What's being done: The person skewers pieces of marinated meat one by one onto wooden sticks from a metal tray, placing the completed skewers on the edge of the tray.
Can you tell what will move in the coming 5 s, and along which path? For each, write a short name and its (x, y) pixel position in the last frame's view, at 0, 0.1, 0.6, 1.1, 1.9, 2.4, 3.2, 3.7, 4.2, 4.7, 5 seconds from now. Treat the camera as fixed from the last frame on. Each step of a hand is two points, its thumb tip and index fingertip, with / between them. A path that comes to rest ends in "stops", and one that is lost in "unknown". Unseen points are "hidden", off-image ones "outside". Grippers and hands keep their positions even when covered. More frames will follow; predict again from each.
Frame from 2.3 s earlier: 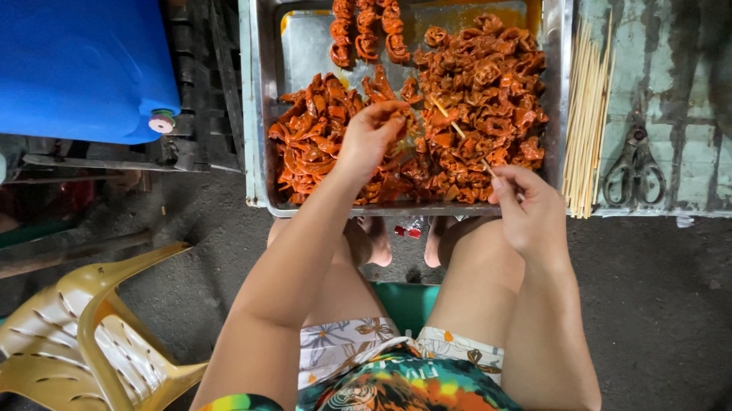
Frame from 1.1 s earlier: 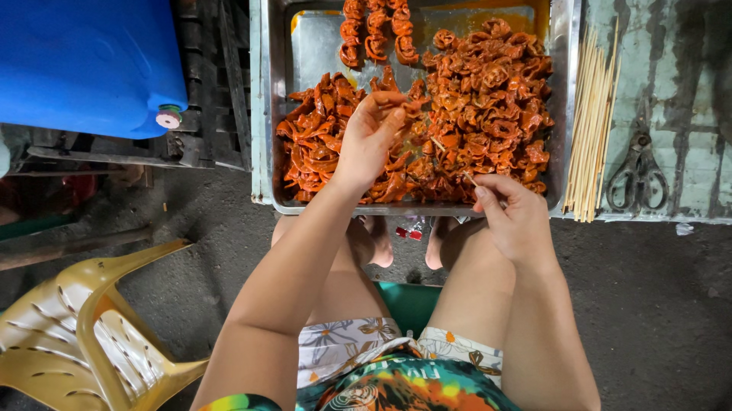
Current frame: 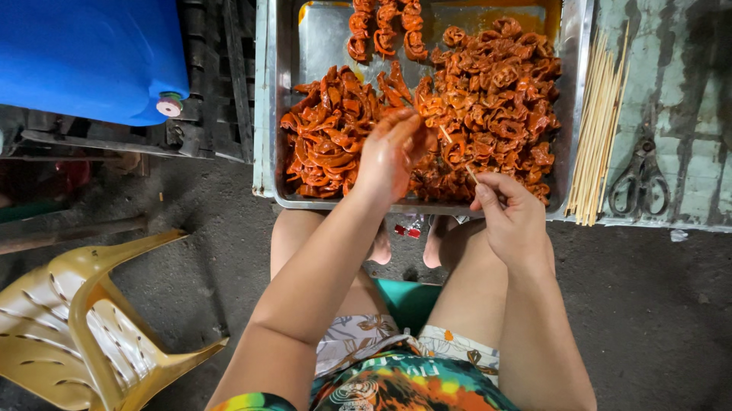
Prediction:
wooden skewer with marinated meat: (456, 150) (456, 151) (456, 151) (456, 154) (458, 138) (459, 141) (445, 152) (447, 153) (476, 144) (488, 129) (491, 131)
piece of orange marinated meat: (428, 119) (426, 111) (417, 107) (426, 115) (454, 131) (452, 135) (440, 146) (442, 148) (468, 132) (484, 121) (487, 122)
left hand: (411, 118)/(412, 113) (407, 109)/(404, 102) (402, 99)/(395, 97) (412, 104)/(415, 100) (407, 168)/(403, 160) (410, 158)/(402, 154) (393, 117)/(408, 113) (402, 115)/(407, 110) (429, 151)/(437, 135) (425, 141)/(414, 132) (437, 186)/(443, 168)
right hand: (480, 191)/(476, 180) (479, 192)/(477, 181) (479, 191)/(477, 180) (479, 193)/(477, 183) (486, 188)/(485, 177) (489, 190)/(487, 179) (484, 194)/(480, 183) (484, 195)/(480, 185) (504, 186)/(503, 176) (514, 182)/(513, 173) (515, 183)/(515, 173)

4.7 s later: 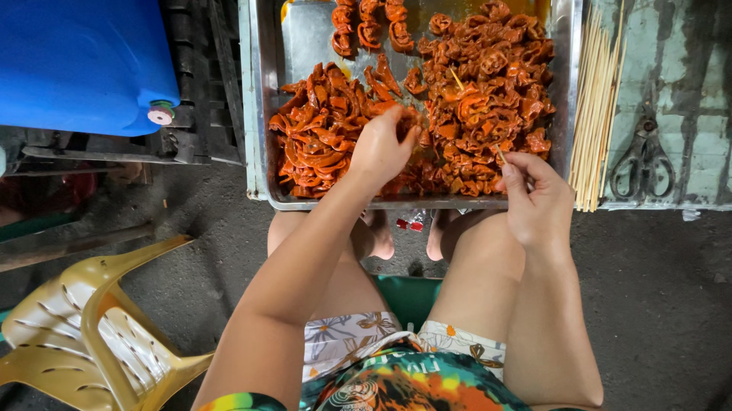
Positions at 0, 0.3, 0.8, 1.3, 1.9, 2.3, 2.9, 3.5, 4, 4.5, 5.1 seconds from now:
wooden skewer with marinated meat: (478, 114) (482, 116) (484, 113) (485, 110) (454, 131) (482, 112) (486, 111) (435, 146) stops
left hand: (416, 129)/(405, 121) (430, 175)/(436, 156) (418, 131)/(415, 113) (444, 175)/(437, 167) (382, 111)/(385, 97) (418, 153)/(421, 142) (441, 157)/(445, 144) (380, 111)/(385, 97) (392, 116)/(388, 112) (399, 140)/(385, 108) (382, 110)/(377, 105)
right hand: (506, 168)/(506, 158) (508, 168)/(507, 158) (509, 166)/(509, 156) (509, 165)/(507, 156) (496, 179)/(491, 168) (508, 167)/(506, 157) (511, 168)/(510, 157) (485, 188)/(480, 178) (480, 189)/(476, 179) stops

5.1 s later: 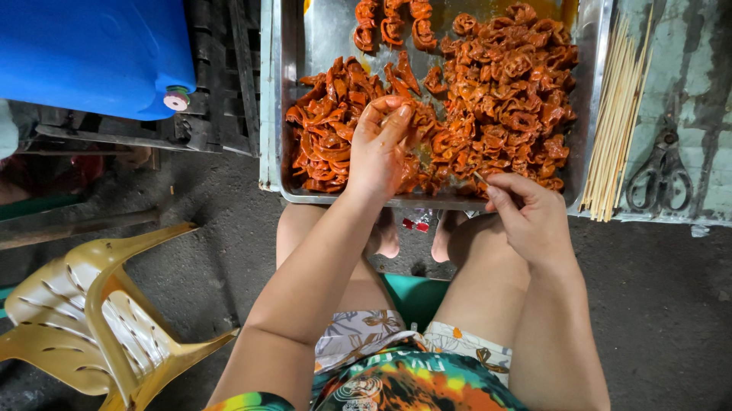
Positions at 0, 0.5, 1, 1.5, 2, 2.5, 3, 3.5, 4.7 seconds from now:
wooden skewer with marinated meat: (450, 146) (450, 145) (451, 140) (450, 136) (450, 137) (446, 130) (437, 133) (441, 128) (456, 127)
piece of orange marinated meat: (420, 116) (426, 117) (428, 118) (425, 101) (430, 108) (429, 105) (421, 104) (423, 100) (444, 89)
left hand: (401, 108)/(396, 103) (417, 118)/(421, 112) (402, 110)/(405, 112) (403, 104)/(404, 94) (417, 103)/(422, 96) (435, 119)/(447, 99) (436, 113)/(451, 131) (422, 109)/(445, 106) (448, 129)/(449, 110)
right hand: (492, 191)/(490, 179) (492, 191)/(490, 181) (492, 189)/(490, 177) (489, 188)/(487, 177) (488, 189)/(485, 179) (478, 189)/(477, 182) (463, 191)/(461, 191) (464, 188)/(463, 187) (473, 179)/(466, 179)

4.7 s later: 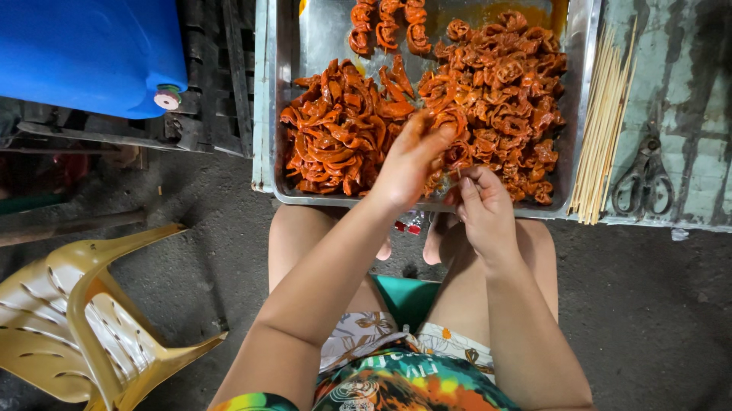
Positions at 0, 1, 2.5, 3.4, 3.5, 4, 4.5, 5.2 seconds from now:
wooden skewer with marinated meat: (448, 128) hidden (351, 39) stops
wooden skewer with marinated meat: hidden hidden (429, 163) (496, 166) (492, 166) (466, 178) (472, 181) (462, 175)
left hand: (441, 130)/(441, 111) (340, 20)/(344, 9) (396, 130)/(401, 108) (431, 152)/(433, 147) (428, 139)/(430, 135) (418, 132)/(428, 126) (435, 147)/(437, 123) (405, 119)/(406, 111)
right hand: (464, 179)/(458, 180) (597, 162)/(606, 160) (455, 205)/(448, 181) (513, 211)/(512, 187) (511, 214)/(508, 191) (495, 225)/(487, 202) (496, 224)/(489, 200) (488, 218)/(482, 196)

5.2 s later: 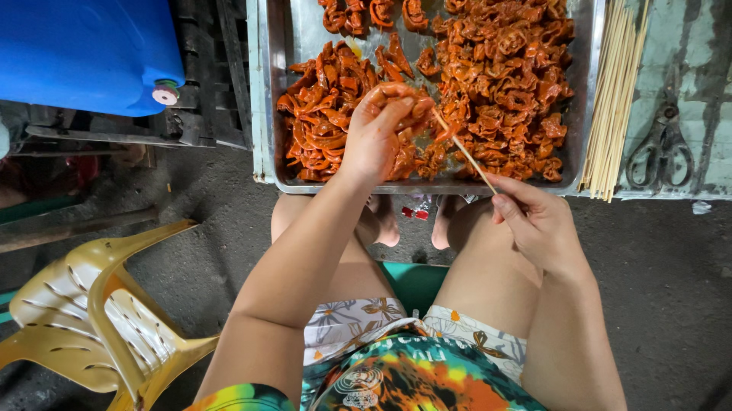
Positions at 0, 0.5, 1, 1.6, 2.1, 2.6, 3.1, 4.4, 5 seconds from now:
wooden skewer with marinated meat: (467, 155) (466, 161) (469, 160) (488, 135) (479, 155) (470, 164) (495, 145) (503, 136) (484, 148)
piece of orange marinated meat: (432, 119) (437, 127) (451, 133) (478, 118) (465, 140) (455, 146) (484, 124) (495, 120) (475, 132)
left hand: (403, 99)/(404, 91) (423, 113)/(428, 103) (439, 141)/(455, 112) (437, 152)/(437, 146) (413, 117)/(421, 105) (417, 115)/(425, 105) (417, 110)/(425, 100) (434, 129)/(440, 116) (431, 110)/(429, 103)
right hand: (495, 199)/(488, 177) (493, 201)/(488, 179) (486, 194)/(482, 170) (510, 187)/(511, 165) (507, 197)/(502, 177) (497, 202)/(492, 180) (515, 189)/(514, 168) (521, 187)/(522, 164) (509, 195)/(506, 173)

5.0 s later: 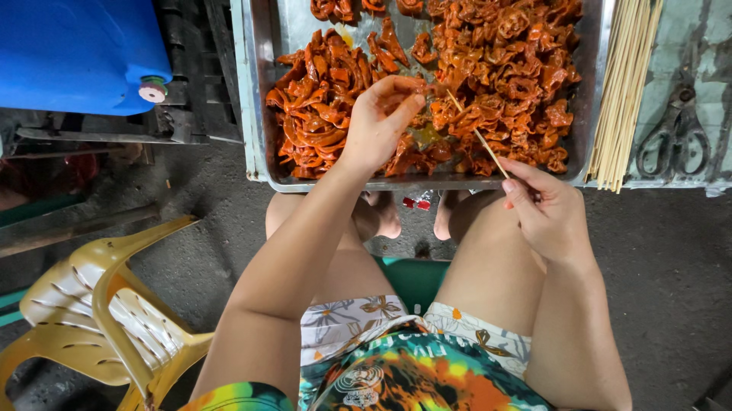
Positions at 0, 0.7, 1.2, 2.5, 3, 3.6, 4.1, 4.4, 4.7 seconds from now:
wooden skewer with marinated meat: (479, 136) (495, 123) (505, 119) (467, 161) (466, 156) (469, 147) (468, 144) (464, 148) (461, 149)
piece of orange marinated meat: (469, 120) (487, 106) (497, 103) (451, 146) (451, 142) (459, 135) (457, 134) (453, 138) (450, 139)
piece of orange marinated meat: hidden hidden hidden (426, 123) (437, 125) (439, 113) (439, 111) (433, 114) (431, 118)
left hand: (422, 99)/(420, 90) (420, 159)/(425, 142) (465, 172)/(450, 155) (413, 122)/(421, 116) (429, 129)/(433, 116) (426, 123)/(427, 99) (422, 111)/(428, 90) (416, 111)/(421, 92) (411, 110)/(417, 96)
right hand: (506, 185)/(503, 162) (516, 177)/(516, 154) (523, 174)/(524, 151) (500, 198)/(491, 177) (497, 193)/(494, 172) stops

